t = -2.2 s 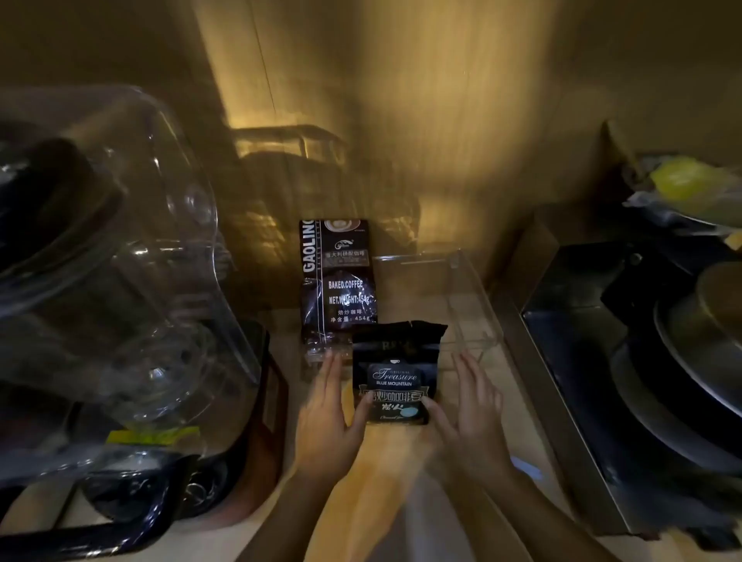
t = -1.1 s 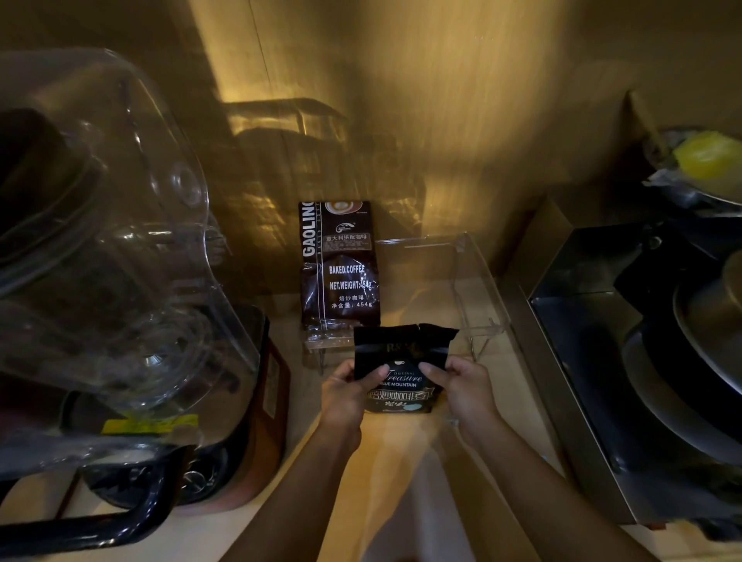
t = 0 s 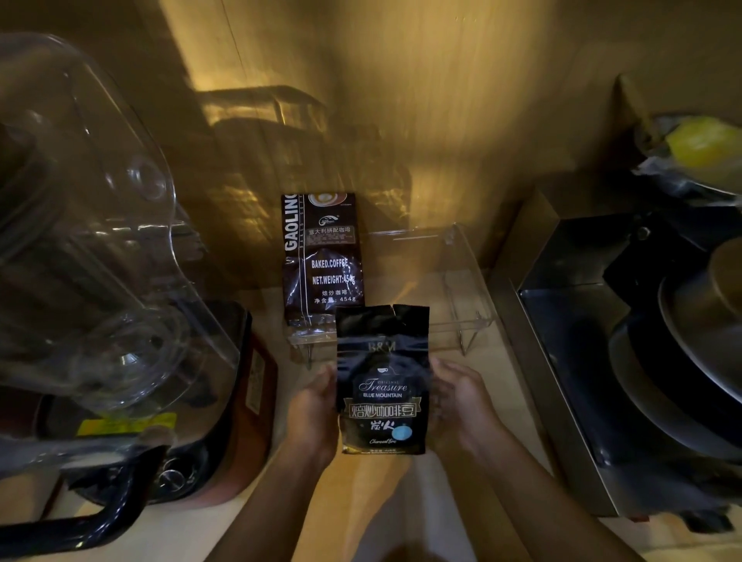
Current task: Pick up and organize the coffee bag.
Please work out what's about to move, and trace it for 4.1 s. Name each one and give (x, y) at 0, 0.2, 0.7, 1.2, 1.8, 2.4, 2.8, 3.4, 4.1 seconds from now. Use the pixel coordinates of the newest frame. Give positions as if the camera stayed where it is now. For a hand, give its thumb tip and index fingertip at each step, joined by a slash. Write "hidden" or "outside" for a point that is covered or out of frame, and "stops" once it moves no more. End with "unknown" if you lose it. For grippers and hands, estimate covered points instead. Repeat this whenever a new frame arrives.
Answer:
black Treasure Blue Mountain coffee bag: (383, 381) (385, 390) (389, 401) (390, 407) (392, 421) (397, 423) (394, 407) (391, 397) (394, 391)
left hand: (339, 371)/(360, 367) (340, 392)/(343, 359) (361, 400)/(373, 388) (353, 422)/(350, 379) (382, 405)/(384, 400) (400, 413)/(396, 401) (363, 364)/(375, 370) (367, 372)/(340, 344) (364, 377)/(363, 355)
right hand: (425, 363)/(415, 367) (424, 379)/(418, 351) (415, 400)/(409, 394) (433, 429)/(407, 387) (390, 417)/(395, 399) (396, 414)/(396, 394) (419, 367)/(402, 373) (415, 368)/(408, 372) (430, 372)/(425, 355)

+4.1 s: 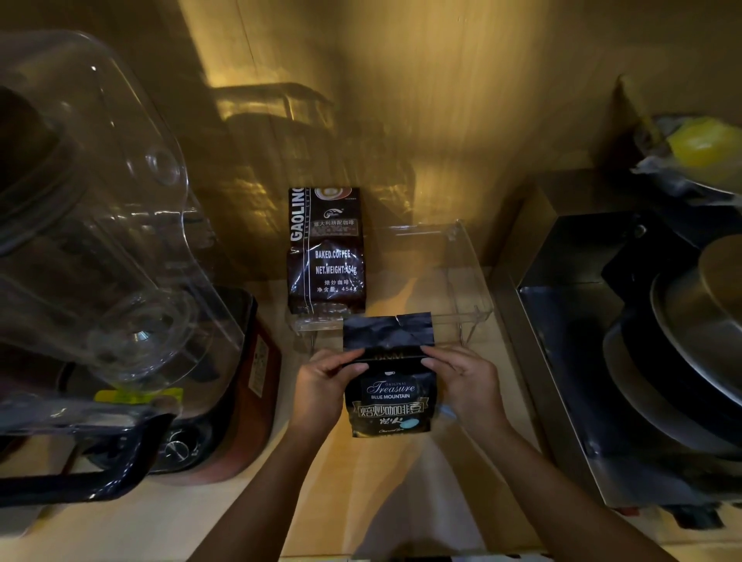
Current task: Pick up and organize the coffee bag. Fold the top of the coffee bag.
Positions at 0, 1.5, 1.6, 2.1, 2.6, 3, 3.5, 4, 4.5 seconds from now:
black Treasure Blue Mountain coffee bag: (390, 378) (407, 401) (407, 400) (398, 404) (397, 404) (396, 403) (390, 402) stops
left hand: (361, 364)/(361, 343) (402, 373)/(406, 369) (401, 373)/(403, 372) (401, 364)/(385, 369) (379, 366)/(372, 367) (364, 359)/(360, 364) (347, 370)/(358, 374) (351, 366)/(354, 370) (347, 365)/(352, 370)
right hand: (425, 361)/(422, 345) (428, 360)/(431, 369) (430, 361)/(431, 370) (429, 357)/(432, 365) (436, 362)/(438, 368) (440, 364)/(440, 369) (422, 364)/(421, 359) (370, 367)/(364, 368) (389, 369)/(390, 367)

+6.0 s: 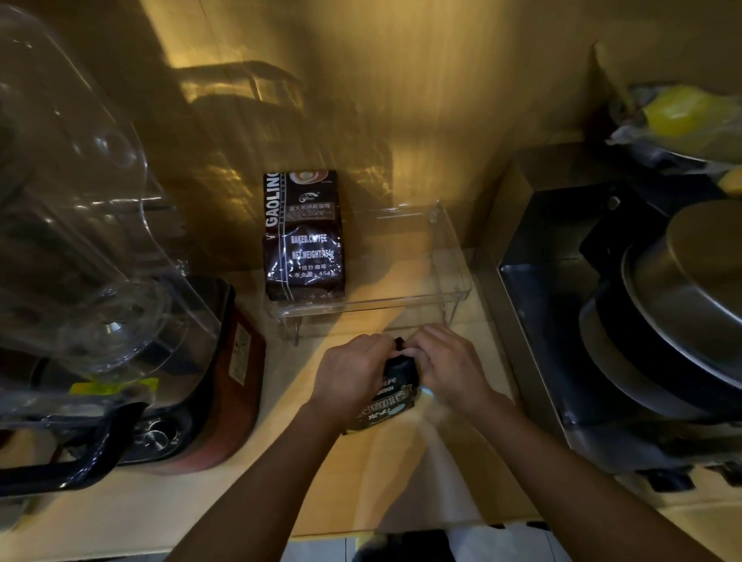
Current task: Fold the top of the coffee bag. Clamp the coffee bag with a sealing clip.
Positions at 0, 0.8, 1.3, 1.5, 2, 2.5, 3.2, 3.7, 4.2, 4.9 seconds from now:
black Treasure Blue Mountain coffee bag: (388, 389) (380, 388) (378, 390) (378, 391) (373, 391) (369, 389) (368, 385) (367, 384) (368, 384) (371, 389)
light blue sealing clip: (429, 393) (447, 384) (437, 357) (424, 355) (418, 353) (420, 354) (431, 330) (416, 334) (410, 333) (380, 344)
left hand: (395, 353)/(388, 352) (385, 341)/(383, 338) (411, 361)/(395, 351) (405, 351)/(393, 351) (396, 343)/(389, 345) (389, 335)/(389, 343) (368, 341)/(375, 345) (371, 337)/(368, 336) (348, 350)/(351, 353) (370, 348)/(365, 334)
right hand: (409, 346)/(410, 351) (455, 395)/(458, 392) (437, 368)/(444, 364) (424, 370)/(431, 357) (436, 369)/(436, 357) (439, 370)/(445, 358) (440, 348)/(442, 343) (426, 348)/(421, 316) (419, 343)/(419, 325) (392, 351)/(383, 334)

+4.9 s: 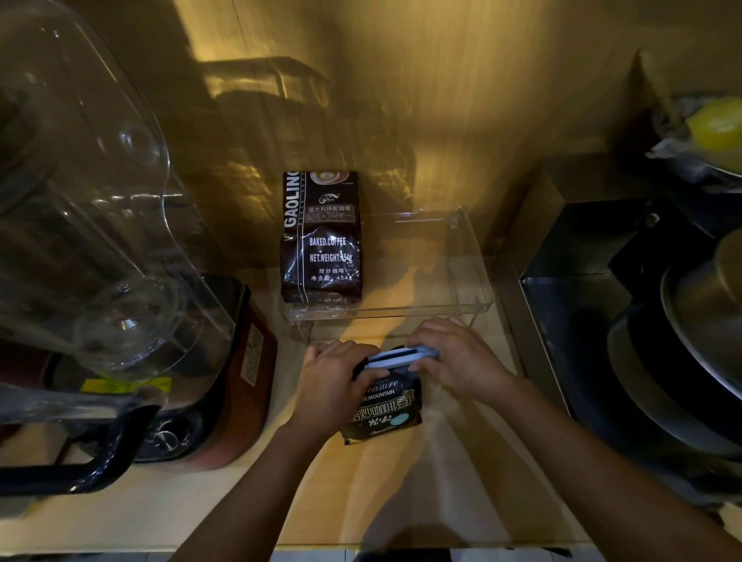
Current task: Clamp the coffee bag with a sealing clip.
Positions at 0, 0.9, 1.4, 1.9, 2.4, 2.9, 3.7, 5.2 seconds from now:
light blue sealing clip: (400, 358) (403, 365) (407, 367) (398, 372) (392, 371) (389, 371) (388, 372) (381, 378)
left hand: (385, 357)/(380, 342) (378, 359)/(385, 351) (382, 359)/(388, 362) (382, 363)/(391, 365) (378, 362)/(386, 364) (371, 378)/(369, 357) (394, 369)/(390, 356) (360, 378)/(351, 364)
right hand: (408, 362)/(399, 344) (405, 372)/(403, 357) (415, 374)/(416, 356) (401, 380)/(403, 364) (393, 376)/(398, 362) (402, 373)/(407, 360) (399, 378)/(400, 361) (405, 375)/(405, 366)

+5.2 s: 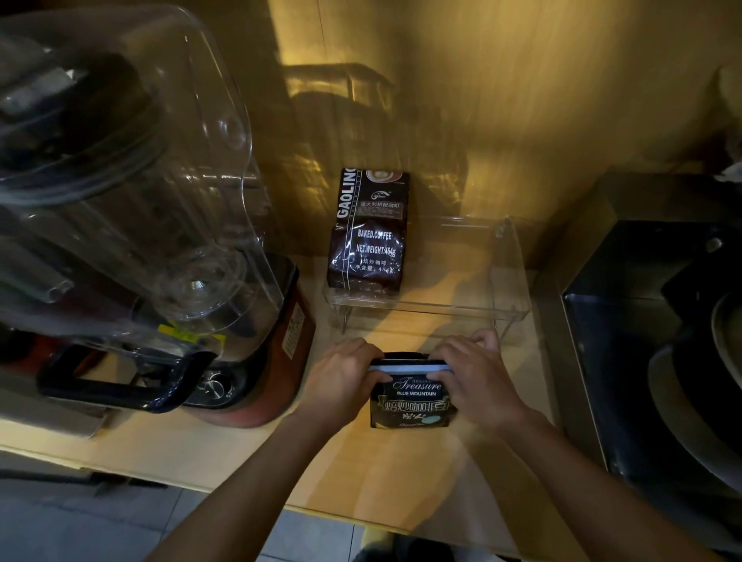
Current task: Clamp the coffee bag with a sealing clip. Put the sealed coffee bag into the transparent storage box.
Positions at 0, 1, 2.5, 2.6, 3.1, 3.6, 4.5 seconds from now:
black Treasure Blue Mountain coffee bag: (409, 392) (408, 394) (416, 386) (415, 384) (420, 369) (473, 246) (468, 196)
light blue sealing clip: (408, 367) (400, 369) (414, 359) (415, 360) (418, 341) (478, 192) (469, 162)
left hand: (388, 363)/(381, 350) (383, 367)/(375, 358) (404, 410)/(384, 351) (410, 426)/(393, 360) (408, 411)/(397, 357) (446, 292)/(424, 237) (470, 214)/(431, 185)
right hand: (432, 368)/(433, 360) (415, 375)/(421, 362) (423, 422)/(437, 356) (418, 426)/(430, 367) (426, 411)/(436, 354) (468, 287)/(498, 230) (463, 232)/(486, 189)

